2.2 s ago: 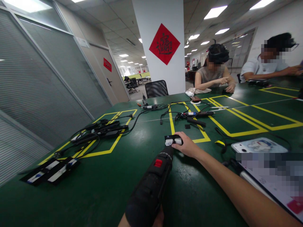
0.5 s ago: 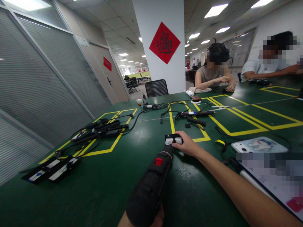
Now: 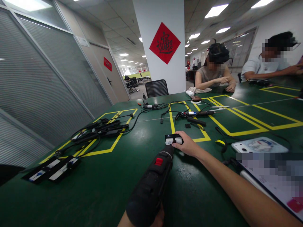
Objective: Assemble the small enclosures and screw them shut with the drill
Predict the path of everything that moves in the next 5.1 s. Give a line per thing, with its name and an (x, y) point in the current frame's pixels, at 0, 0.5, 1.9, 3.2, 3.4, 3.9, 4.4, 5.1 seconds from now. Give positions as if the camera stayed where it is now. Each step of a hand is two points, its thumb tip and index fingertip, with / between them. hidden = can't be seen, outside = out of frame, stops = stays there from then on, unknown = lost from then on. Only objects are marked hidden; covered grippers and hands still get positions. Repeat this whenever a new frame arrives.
left hand: (155, 188)/(162, 164) (157, 191)/(164, 171) (155, 190)/(162, 166) (157, 193)/(165, 172) (155, 193)/(163, 169) (157, 192)/(164, 172) (157, 198)/(164, 173) (158, 197)/(166, 179)

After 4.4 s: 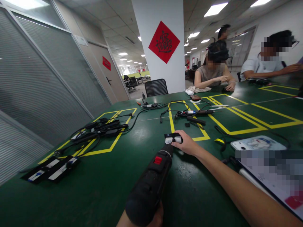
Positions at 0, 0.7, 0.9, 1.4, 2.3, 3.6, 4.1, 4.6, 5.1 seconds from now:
left hand: (156, 196)/(163, 171) (158, 195)/(165, 178) (162, 197)/(167, 179) (164, 200)/(170, 191) (158, 193)/(164, 179) (156, 197)/(163, 183) (158, 197)/(164, 177) (157, 195)/(164, 180) (156, 199)/(162, 175)

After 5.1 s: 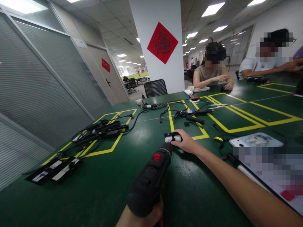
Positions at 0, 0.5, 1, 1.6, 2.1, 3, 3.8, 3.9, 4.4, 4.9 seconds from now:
left hand: (156, 195)/(162, 173) (157, 191)/(163, 178) (156, 192)/(162, 175) (153, 191)/(162, 167) (152, 190)/(161, 168) (154, 188)/(163, 166) (154, 186)/(164, 165) (154, 185)/(163, 165) (153, 184)/(163, 165) (153, 187)/(163, 170)

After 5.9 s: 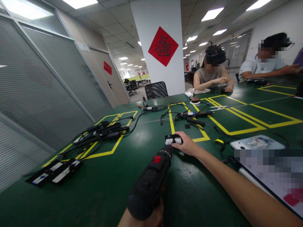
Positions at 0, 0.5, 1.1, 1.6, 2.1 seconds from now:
left hand: (157, 190)/(165, 181) (157, 189)/(164, 170) stops

